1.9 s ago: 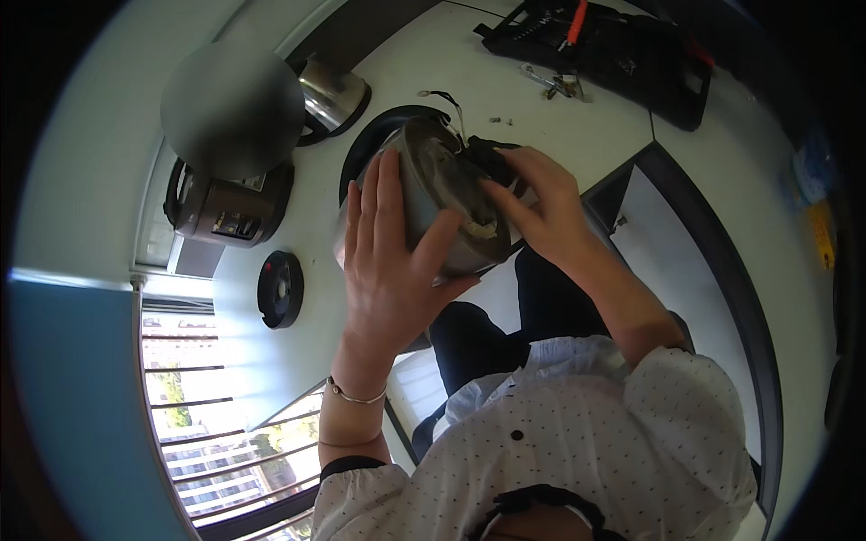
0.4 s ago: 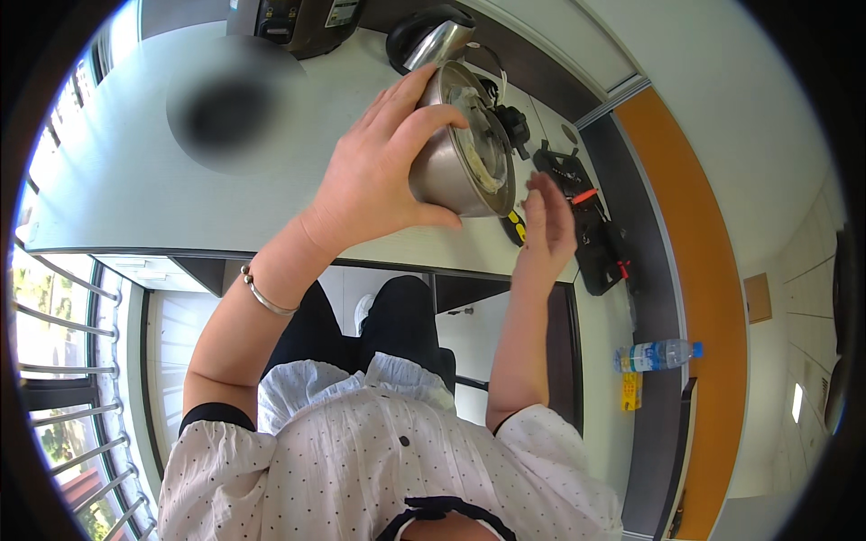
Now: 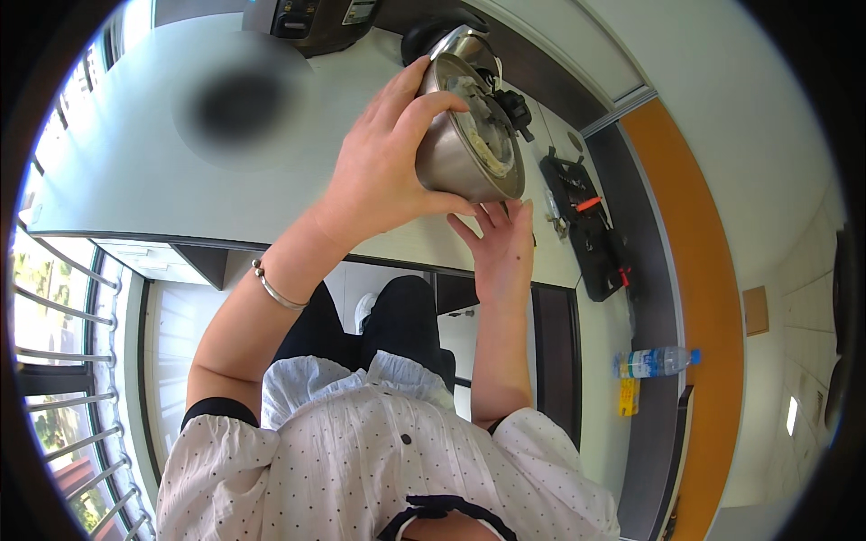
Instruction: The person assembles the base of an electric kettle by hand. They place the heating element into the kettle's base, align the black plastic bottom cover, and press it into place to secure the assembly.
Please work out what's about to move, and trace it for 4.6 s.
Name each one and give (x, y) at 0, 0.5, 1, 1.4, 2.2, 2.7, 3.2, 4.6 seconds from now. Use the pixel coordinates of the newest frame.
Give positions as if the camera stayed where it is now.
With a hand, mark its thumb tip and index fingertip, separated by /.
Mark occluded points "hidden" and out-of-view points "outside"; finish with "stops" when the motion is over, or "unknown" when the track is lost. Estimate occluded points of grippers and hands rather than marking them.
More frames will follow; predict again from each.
stainless steel kettle with exposed base: (463, 135) (449, 139) (441, 150) (445, 148) (444, 143) (437, 142) (433, 142) (431, 150)
black thermostat connector with white wires: (513, 112) (504, 108) (486, 100) (490, 108) (501, 97) (498, 93) stops
left hand: (460, 202)/(462, 105) (447, 209)/(445, 103) (456, 118)/(496, 70) (461, 104)/(505, 96) (483, 83)/(509, 88) (486, 84)/(509, 86) (487, 87)/(511, 88) (463, 89)/(489, 79)
right hand: (524, 202)/(496, 180) (515, 175)/(498, 177) (507, 170)/(490, 185) (503, 159)/(485, 181) (508, 153)/(490, 160) (508, 145)/(494, 164) (507, 147)/(491, 165) (519, 157)/(505, 177)

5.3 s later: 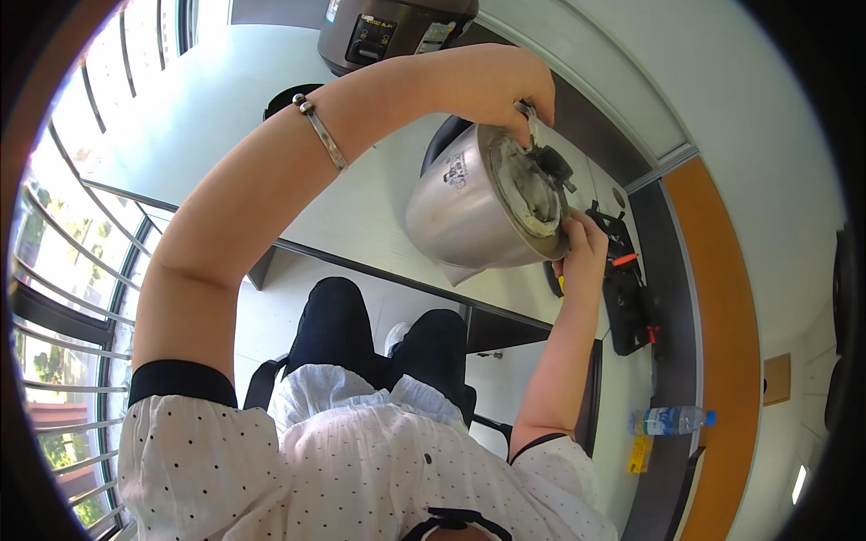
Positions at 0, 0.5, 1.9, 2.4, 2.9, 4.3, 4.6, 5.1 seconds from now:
stainless steel kettle with exposed base: (484, 200) (483, 205) (513, 193) (513, 191) (525, 193) stops
black thermostat connector with white wires: (552, 166) (544, 180) (548, 171) (542, 170) (552, 173) (537, 178) (540, 182) (539, 185)
left hand: (520, 134)/(540, 124) (497, 112)/(515, 83) (475, 225)/(475, 143) (489, 257)/(512, 212) (495, 258)/(518, 212) (497, 261)/(516, 206) (497, 260)/(519, 208) (503, 262)/(533, 218)
right hand: (566, 218)/(551, 207) (563, 219)/(554, 206) (578, 217)/(570, 206) (572, 212)/(568, 199) (583, 208)/(599, 181) (562, 212)/(556, 181) (553, 220)/(552, 182) (551, 220)/(550, 186)

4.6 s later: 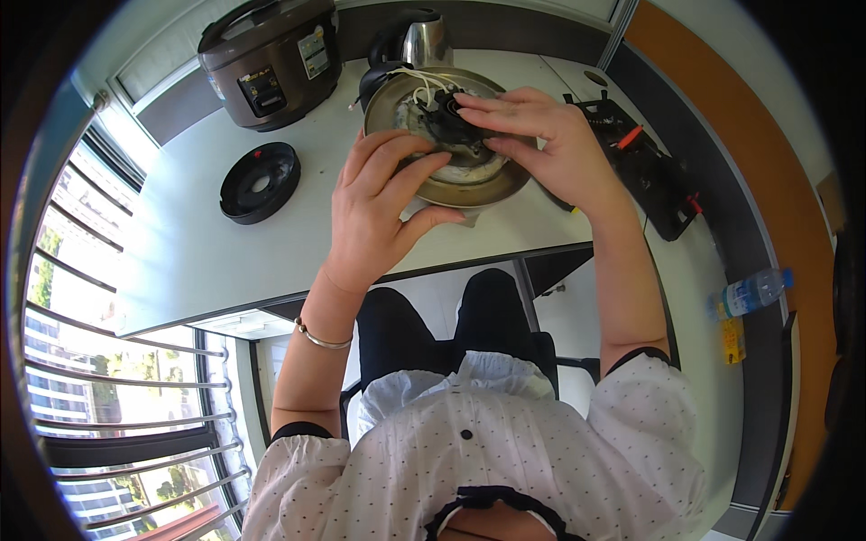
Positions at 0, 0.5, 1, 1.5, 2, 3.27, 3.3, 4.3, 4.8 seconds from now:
black thermostat connector with white wires: (453, 118) (450, 122) (447, 128) (449, 132) (448, 135) (451, 136) (452, 136) (443, 137) (444, 129)
left hand: (457, 218)/(443, 158) (462, 216)/(463, 158) (461, 220)/(462, 160) (451, 223)/(456, 170) (451, 226)/(431, 161) (460, 231)/(422, 162) (460, 231)/(421, 161) (447, 233)/(419, 167) (449, 228)/(440, 129)
right hand: (495, 145)/(462, 111) (491, 146)/(461, 116) (492, 156)/(463, 128) (519, 159)/(467, 134) (523, 159)/(465, 136) (528, 157)/(469, 136) (528, 157)/(469, 136) (521, 166)/(462, 144) (504, 157)/(455, 135)

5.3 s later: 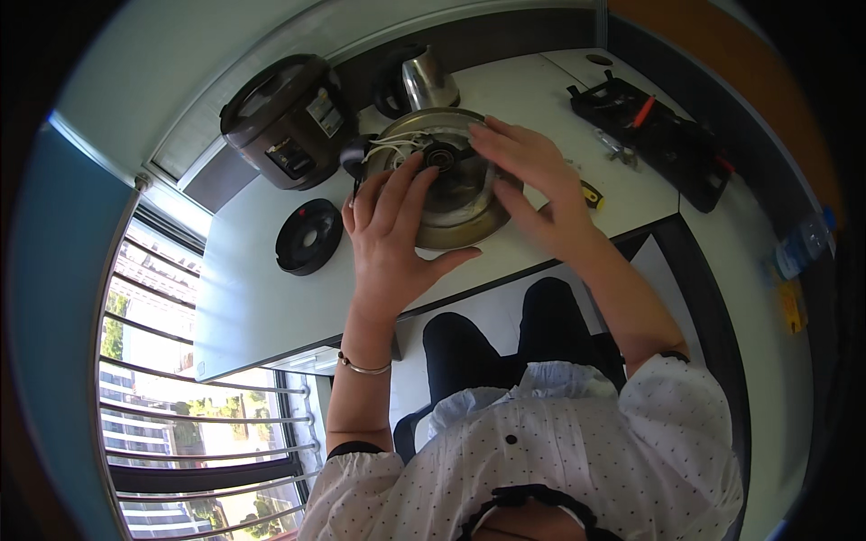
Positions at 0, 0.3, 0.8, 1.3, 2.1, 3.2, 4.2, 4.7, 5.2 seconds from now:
stainless steel kettle with exposed base: (441, 177) (437, 173) (437, 179) (438, 178) (443, 168) (434, 169) (430, 171) stops
black thermostat connector with white wires: (438, 160) (448, 156) (467, 153) (466, 159) (460, 147) (448, 142) (432, 143) (422, 147) (422, 149)
small metal screw: (357, 220) (357, 220) (357, 220) (359, 224) (361, 229) (349, 227) (505, 220) (514, 228) (514, 228)
left hand: (471, 250)/(431, 172) (488, 235)/(447, 163) (361, 241)/(358, 232) (369, 223)/(372, 221) (355, 234)/(358, 224) (360, 247)/(363, 247) (505, 243)/(511, 229) (457, 220)/(430, 179) (442, 239)/(421, 150)
right hand: (502, 186)/(479, 143) (463, 214)/(462, 156) (488, 191)/(477, 145) (487, 196)/(471, 151) (476, 182)/(467, 139) (476, 169)/(455, 132) (450, 173)/(434, 136) (445, 183)/(429, 146) (453, 190)/(439, 116)

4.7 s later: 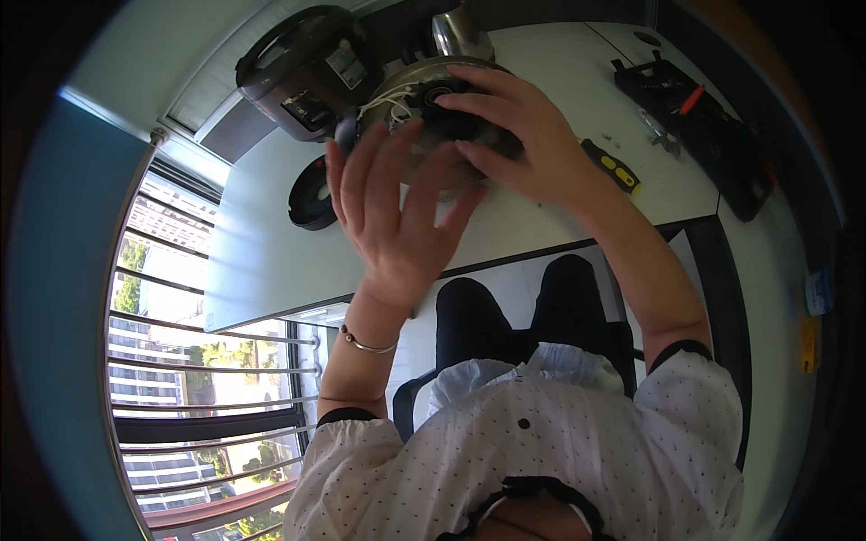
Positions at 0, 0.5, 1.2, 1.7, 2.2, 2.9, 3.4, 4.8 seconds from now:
stainless steel kettle with exposed base: (436, 127) (442, 127) (466, 133) (469, 133) (466, 133) (454, 130) (452, 132) (447, 135)
black thermostat connector with white wires: (440, 104) (440, 107) (479, 117) (479, 107) (474, 107) (467, 113) stops
small metal screw: (540, 204) (540, 204) (540, 204) (540, 204) (535, 204) (554, 190) (497, 113) (474, 128)
left hand: (473, 188)/(444, 142) (456, 207)/(438, 108) (470, 208)/(480, 119) (464, 194)/(474, 112) (466, 199)/(468, 112) (460, 198)/(463, 113) (465, 199)/(468, 114) (467, 204)/(466, 115)
right hand: (464, 145)/(448, 104) (472, 154)/(462, 72) (500, 152)/(486, 73) (578, 151)/(569, 144) (547, 207)/(545, 205) (566, 192)/(566, 191) (523, 111)/(520, 105) (511, 123)/(506, 116)

